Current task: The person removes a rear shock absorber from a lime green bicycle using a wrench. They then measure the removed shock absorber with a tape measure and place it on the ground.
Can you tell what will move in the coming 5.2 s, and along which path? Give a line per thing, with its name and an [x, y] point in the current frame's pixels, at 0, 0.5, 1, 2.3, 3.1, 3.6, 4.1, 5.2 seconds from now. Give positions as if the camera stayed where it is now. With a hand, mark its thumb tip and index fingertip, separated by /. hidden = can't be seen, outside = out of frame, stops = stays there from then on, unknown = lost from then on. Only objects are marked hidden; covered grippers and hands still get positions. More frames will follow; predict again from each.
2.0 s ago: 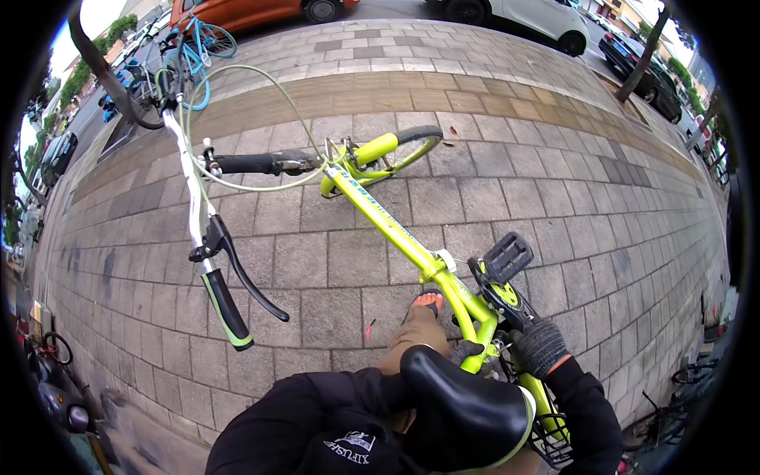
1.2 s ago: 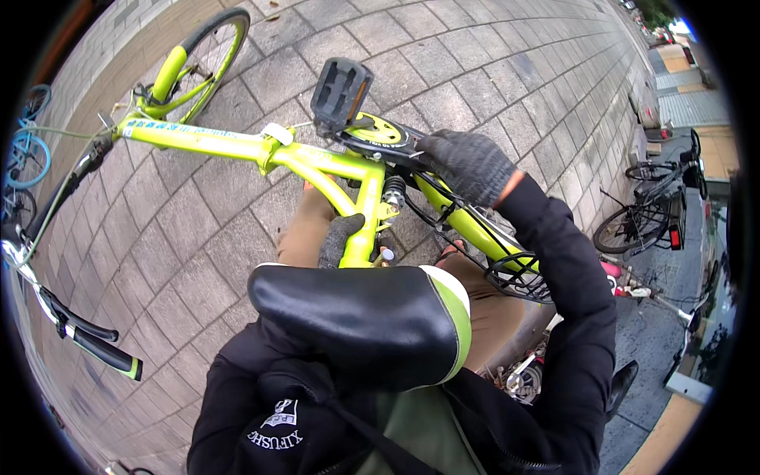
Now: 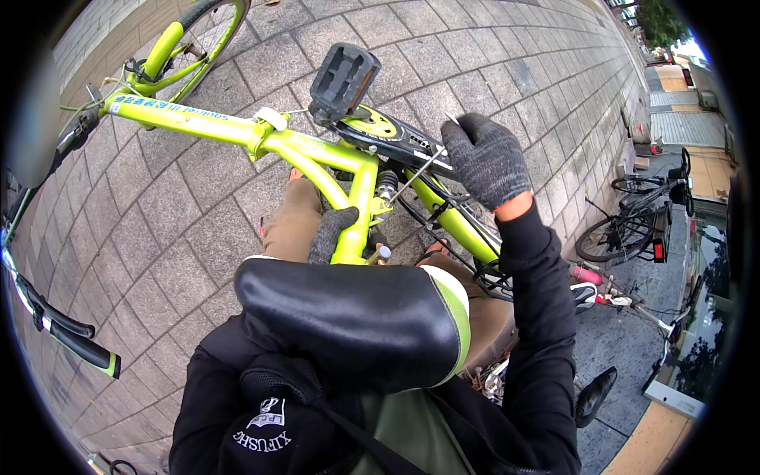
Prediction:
long L-shaped hex wrench: [422, 170] [423, 171] [431, 167] hidden hidden [445, 137] [422, 165] [415, 171]
right hand: [449, 129]/[456, 126] [446, 128]/[451, 114] [488, 129]/[474, 118] [425, 130]/[438, 123] [441, 123]/[454, 120] [471, 117]/[450, 119] [444, 135]/[438, 122] [444, 118]/[436, 106]

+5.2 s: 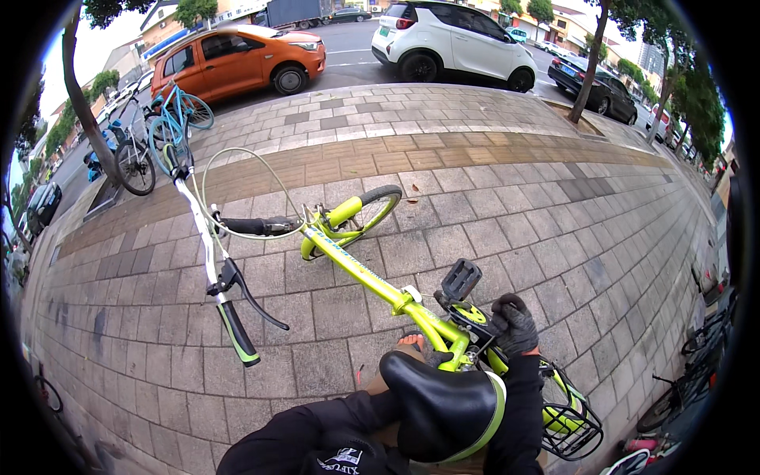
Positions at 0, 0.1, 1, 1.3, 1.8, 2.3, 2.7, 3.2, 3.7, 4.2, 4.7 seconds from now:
long L-shaped hex wrench: [489, 341] [490, 340] [497, 334] [497, 333] [500, 334] [505, 335] [502, 338] [496, 342] stops
right hand: [511, 308]/[507, 301] [499, 303]/[495, 302] [529, 310]/[526, 299] [515, 300]/[502, 299] [507, 320]/[511, 319] [525, 304]/[525, 298] [529, 308]/[515, 316] [519, 315]/[514, 317] [511, 307]/[516, 308] [512, 317]/[511, 306] [528, 305]/[517, 304]

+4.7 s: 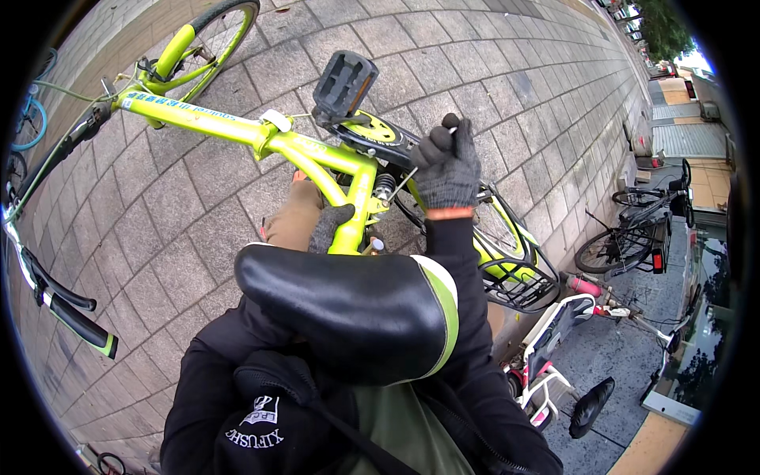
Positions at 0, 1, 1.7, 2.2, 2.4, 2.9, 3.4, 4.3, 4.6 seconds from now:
long L-shaped hex wrench: [416, 170] [418, 168] [436, 167] [420, 156] [429, 166] [415, 172] [427, 163] stops
left hand: [372, 234]/[349, 173] [386, 241]/[357, 171] [364, 238]/[329, 172] [368, 242]/[333, 174] [376, 247]/[344, 174] [371, 242]/[342, 173] [350, 229]/[328, 181] [327, 192]/[356, 205] [327, 195]/[359, 210]
right hand: [463, 118]/[446, 116] [438, 138]/[431, 122] [445, 126]/[420, 127] [455, 130]/[434, 119] [470, 135]/[446, 119] [440, 130]/[438, 113] [478, 123]/[470, 110] [440, 145]/[434, 130] [456, 130]/[453, 120]

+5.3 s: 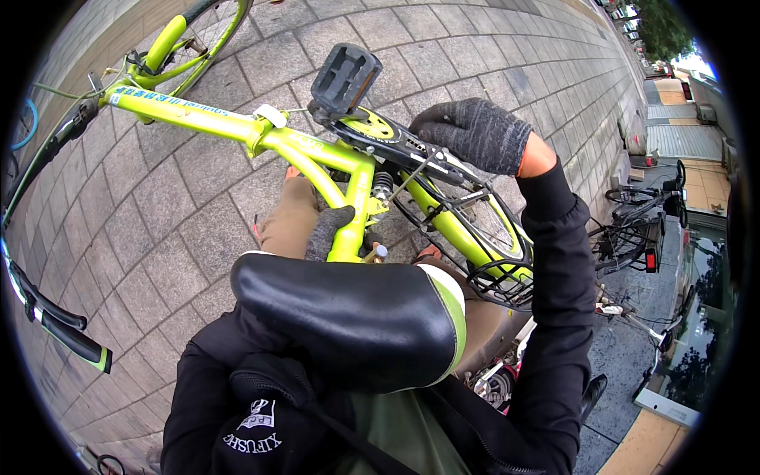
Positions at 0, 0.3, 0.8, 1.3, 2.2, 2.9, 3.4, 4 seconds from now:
lime green bicycle: [299, 145] [299, 145] [299, 145] [300, 147] [300, 147] [297, 149] [385, 209] [408, 222]
long L-shaped hex wrench: [417, 172] [424, 170] [424, 159] [430, 161] [425, 156] [442, 135] [562, 356] hidden
left hand: [320, 192]/[350, 207] [339, 202]/[368, 218] [327, 194]/[354, 209] [331, 197]/[357, 211] [350, 211]/[374, 228] [334, 201]/[347, 208] [399, 275]/[375, 220] [445, 211]/[451, 130]
right hand: [428, 138]/[421, 129] [436, 136]/[438, 138] [417, 152]/[431, 165] [421, 154]/[418, 167] [397, 183]/[399, 177] [401, 184]/[400, 181] [528, 347]/[527, 337] [347, 419]/[345, 420]

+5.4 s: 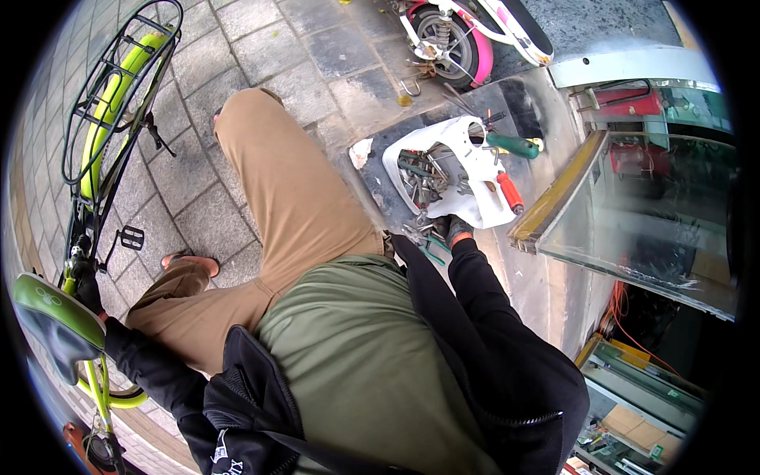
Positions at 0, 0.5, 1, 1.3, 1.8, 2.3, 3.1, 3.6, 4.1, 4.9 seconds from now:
lime green bicycle: [75, 279] [76, 288] [64, 279] [60, 287] [63, 298] [68, 302] [77, 303] [84, 307] stops
small thin metal tool: hidden hidden hidden hidden [103, 278] [108, 283] [101, 272] [56, 245] [70, 260] hidden
left hand: [46, 292]/[26, 307] [57, 305]/[37, 309] [58, 303]/[41, 317] [63, 328]/[51, 334] [73, 315]/[67, 312] [84, 314]/[83, 305] [95, 316]/[96, 295] [99, 301]/[101, 279] [108, 286]/[109, 264] [105, 287]/[105, 274]
right hand: [454, 206]/[446, 206] [430, 261]/[431, 262] [398, 219]/[406, 216] [395, 190]/[397, 180] [105, 283]/[111, 274] [108, 278]/[113, 276] [102, 260]/[102, 269] [58, 254]/[59, 249] [77, 267]/[79, 260] [64, 270]/[70, 260]

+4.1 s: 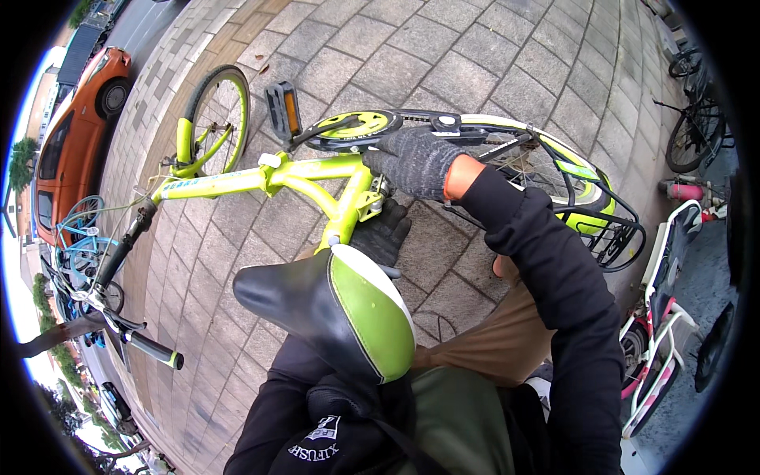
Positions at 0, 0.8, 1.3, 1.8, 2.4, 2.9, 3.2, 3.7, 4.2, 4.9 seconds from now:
lime green bicycle: [305, 175] [307, 171] [309, 170] [311, 171] [314, 176] [311, 189] [303, 215] [310, 128] [360, 100] [371, 81]
coil spring shock absorber: [384, 183] [384, 183] [386, 188] [388, 193] [486, 130] [622, 271] [640, 254] [643, 209] [612, 199] [594, 198]
small thin metal tool: [370, 148] hidden hidden [396, 222] [455, 137] hidden hidden hidden [593, 244] [581, 246]
left hand: [358, 212]/[379, 197] [350, 202]/[361, 190] [355, 202]/[362, 190] [360, 202]/[364, 191] [359, 223]/[357, 206] [313, 283]/[332, 247] [382, 294]/[353, 227] [306, 94]/[381, 74] [361, 38]/[396, 19] [357, 35]/[381, 55]
right hand: [372, 173]/[373, 160] [359, 150]/[367, 144] [388, 194]/[385, 180] [409, 196]/[408, 188] [464, 160]/[473, 143] [644, 267]/[634, 256] [661, 254]/[652, 252] [664, 209]/[649, 208] [637, 205]/[621, 210] [617, 195]/[606, 192]

